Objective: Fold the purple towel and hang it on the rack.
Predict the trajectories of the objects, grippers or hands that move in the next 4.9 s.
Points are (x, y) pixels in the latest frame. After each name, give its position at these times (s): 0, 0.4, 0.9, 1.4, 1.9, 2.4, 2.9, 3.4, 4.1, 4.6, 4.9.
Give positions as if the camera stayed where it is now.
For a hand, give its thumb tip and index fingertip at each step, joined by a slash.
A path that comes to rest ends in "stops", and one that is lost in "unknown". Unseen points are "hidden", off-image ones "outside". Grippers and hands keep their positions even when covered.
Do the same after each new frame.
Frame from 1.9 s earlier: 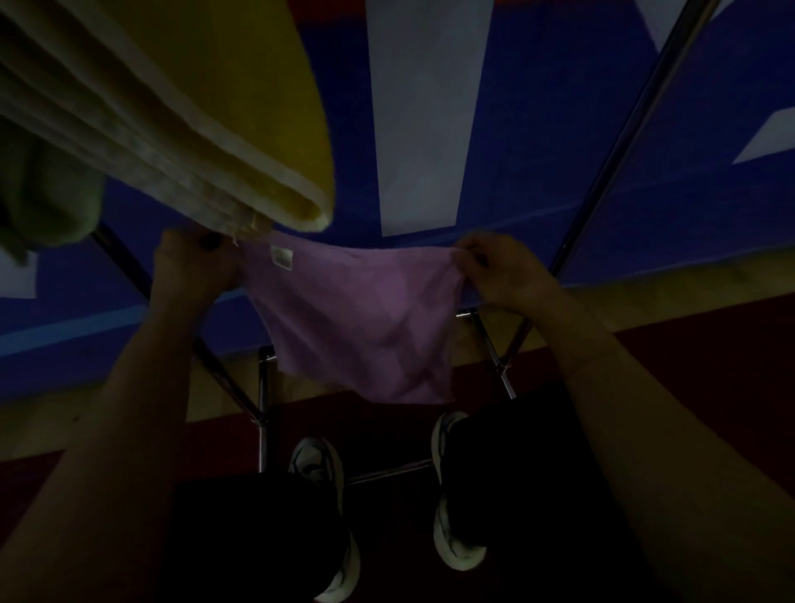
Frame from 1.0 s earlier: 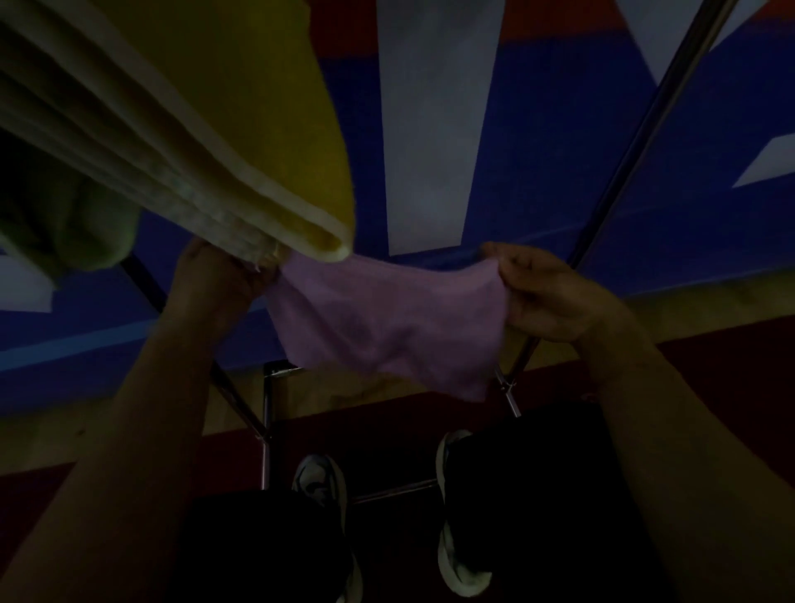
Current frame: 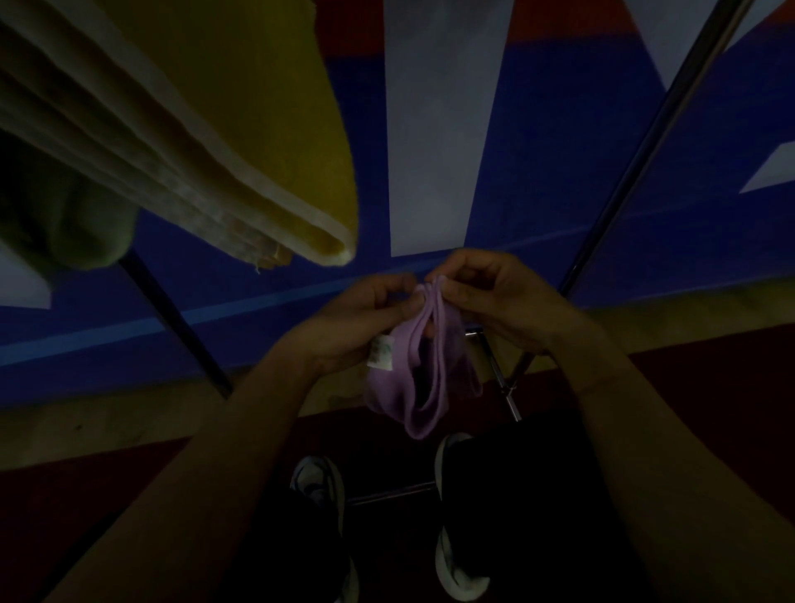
pinkish-purple towel: (420, 361) (436, 382) (414, 370) (447, 344) (455, 339) (459, 332) (453, 344) (462, 341) (456, 346) (474, 357) (481, 354)
left hand: (429, 297)/(435, 300) (425, 296)/(440, 293) (419, 306)/(419, 302) (418, 322)/(419, 300) (429, 333)/(437, 312) (425, 324)/(438, 287) (423, 340)/(424, 324) (441, 371)/(443, 365) (420, 371)/(418, 374) (464, 358)/(458, 349) (470, 380)/(464, 361)
right hand: (439, 284)/(428, 281) (436, 290)/(411, 273) (418, 302)/(403, 296) (449, 280)/(446, 274) (468, 264)/(467, 260) (470, 260)/(468, 258) (461, 265)/(461, 264) (467, 264)/(468, 265) (460, 269)/(466, 270) (487, 258)/(492, 261) (480, 257)/(476, 266)

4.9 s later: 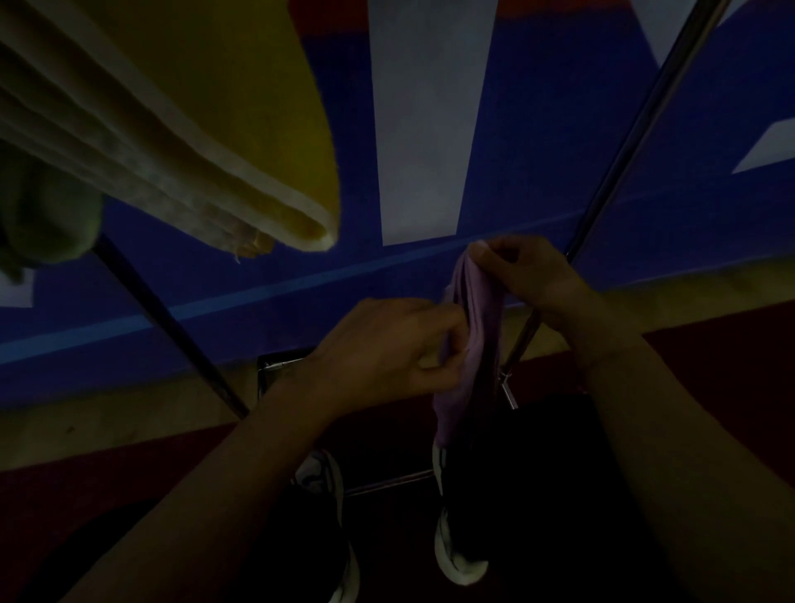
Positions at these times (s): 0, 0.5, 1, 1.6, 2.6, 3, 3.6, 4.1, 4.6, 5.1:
pinkish-purple towel: (476, 342) (472, 338) (463, 328) (428, 319) (451, 300) (388, 362) (403, 306) (424, 329) (400, 307) (386, 319)
left hand: (465, 369)/(458, 349) (458, 334)/(444, 333) (418, 321)/(407, 313) (386, 284)/(364, 289) (418, 301)/(428, 300) (386, 261)/(412, 281) (334, 230)/(365, 233) (372, 294)/(339, 277) (362, 286)/(361, 268) (345, 271)/(345, 259)
right hand: (473, 243)/(469, 253) (490, 240)/(483, 253) (488, 229)/(476, 241) (479, 221)/(474, 236) (518, 199)/(475, 214) (502, 220)/(469, 243) (450, 218)/(419, 236) (435, 270)/(433, 244) (449, 254)/(439, 248) (445, 255)/(435, 248)

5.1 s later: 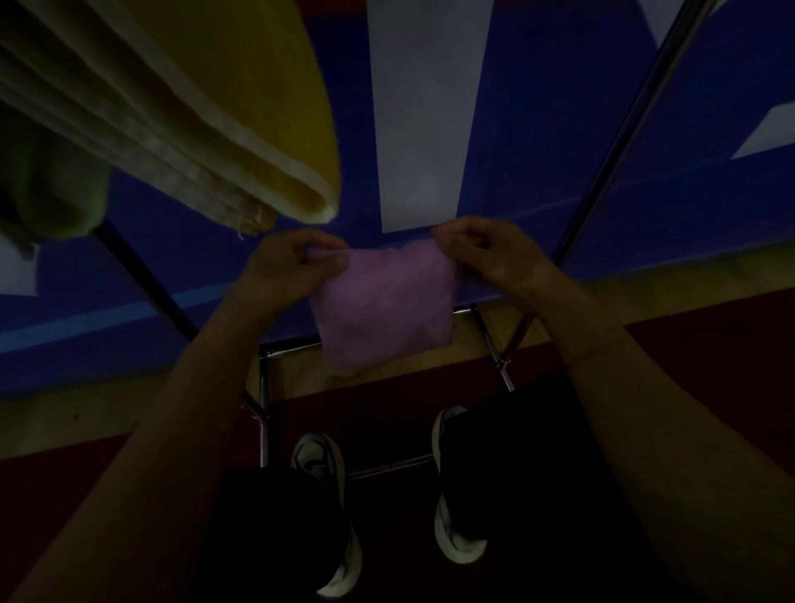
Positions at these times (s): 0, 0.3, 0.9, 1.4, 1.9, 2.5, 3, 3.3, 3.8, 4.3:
pinkish-purple towel: (385, 302) (378, 293) (389, 278) (404, 274) (408, 250) (444, 288) (433, 308) (422, 293) (425, 299) (445, 338)
left hand: (344, 255)/(345, 243) (348, 268)/(331, 240) (334, 230)/(315, 217) (352, 228)/(369, 236) (359, 218)/(355, 213) (409, 280)/(411, 287) (393, 274)/(391, 268) (393, 244)/(399, 233) (386, 237)/(395, 219) (406, 239)/(392, 242)
right hand: (443, 239)/(434, 232) (434, 268)/(429, 247) (442, 216)/(439, 239) (447, 224)/(437, 236) (464, 205)/(462, 186) (476, 248)/(495, 244) (448, 298)/(451, 304) (448, 320)/(448, 331) (478, 245)/(484, 232) (497, 224)/(458, 233)

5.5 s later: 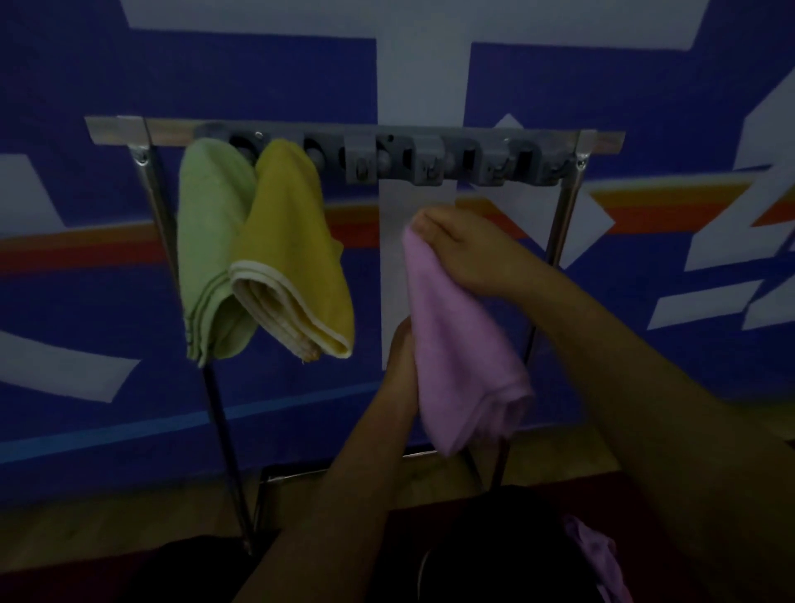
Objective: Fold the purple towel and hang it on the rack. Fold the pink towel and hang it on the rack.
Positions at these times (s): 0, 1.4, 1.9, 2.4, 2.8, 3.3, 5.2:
pinkish-purple towel: (460, 348) (391, 261) (383, 268) (376, 271) (371, 270) (371, 260) hidden
right hand: (422, 223)/(419, 251) (350, 141)/(352, 138) (351, 177)/(348, 165) (343, 191)/(347, 171) (346, 181)/(347, 166) (376, 180)/(374, 155) unknown

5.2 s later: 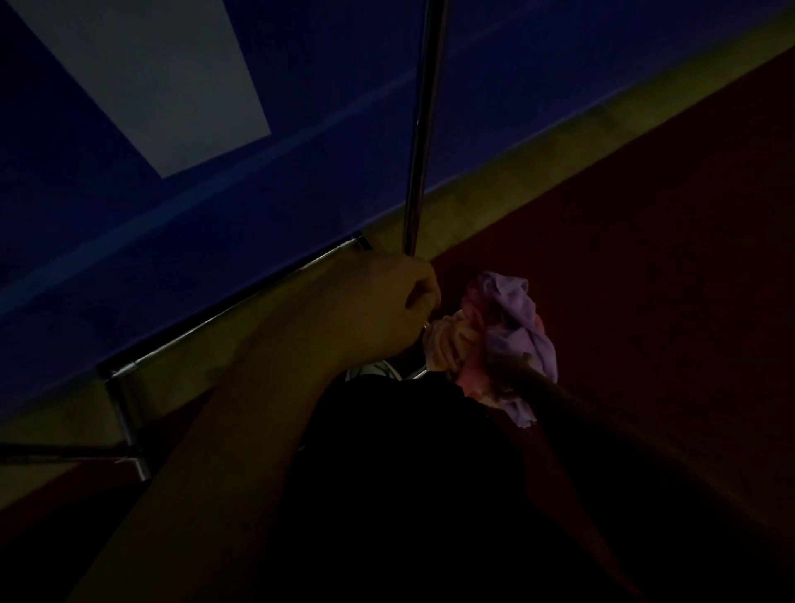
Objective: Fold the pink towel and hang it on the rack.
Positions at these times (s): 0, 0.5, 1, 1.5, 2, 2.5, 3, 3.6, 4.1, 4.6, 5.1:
light purple towel: hidden hidden (404, 269) (80, 465) (154, 348) (200, 349) (199, 318) (228, 396) (183, 408) (70, 458) (18, 461)
left hand: (432, 292)/(439, 294) (420, 285)/(428, 292) (330, 292)/(333, 273) (177, 409)/(172, 298) (182, 370)/(198, 324) (99, 247)/(154, 280) (22, 234)/(84, 253) (19, 255)/(70, 287) outside/(18, 214) outside outside

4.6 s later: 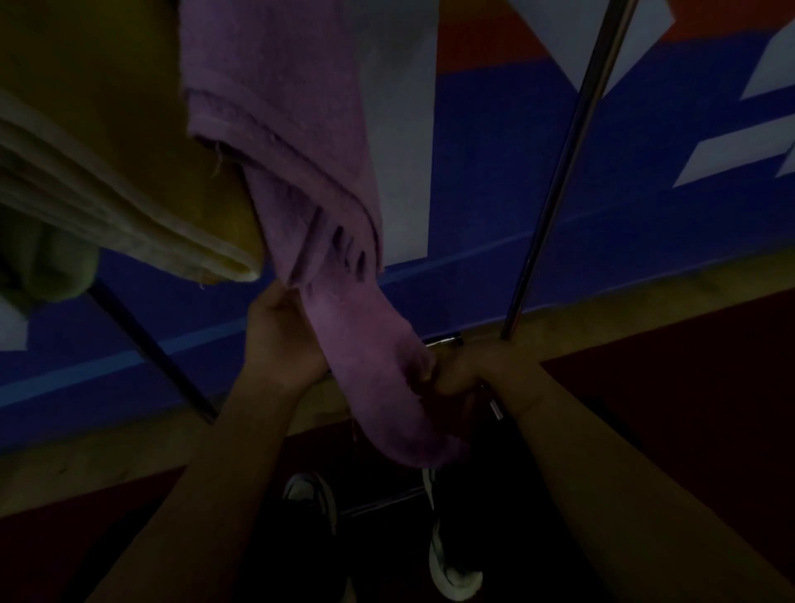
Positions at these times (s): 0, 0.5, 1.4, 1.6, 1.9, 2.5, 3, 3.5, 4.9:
light purple towel: (379, 367) (374, 358) (416, 379) (409, 385) (397, 374) (410, 366) (406, 346) (408, 376) (379, 369)
left hand: (313, 269)/(313, 270) (314, 268)/(326, 265) (423, 330)/(410, 351) (403, 314)/(390, 338) (401, 312)/(403, 332) (375, 305)/(392, 306) (286, 305)/(294, 299) (270, 295)/(275, 285) (376, 297)/(371, 324)
right hand: (442, 385)/(440, 382) (414, 371)/(409, 364) (439, 280)/(424, 295) (445, 277)/(456, 301) (404, 297)/(413, 343) (449, 267)/(439, 288) (531, 262)/(532, 265) (518, 271)/(514, 265) (401, 352)/(412, 352)

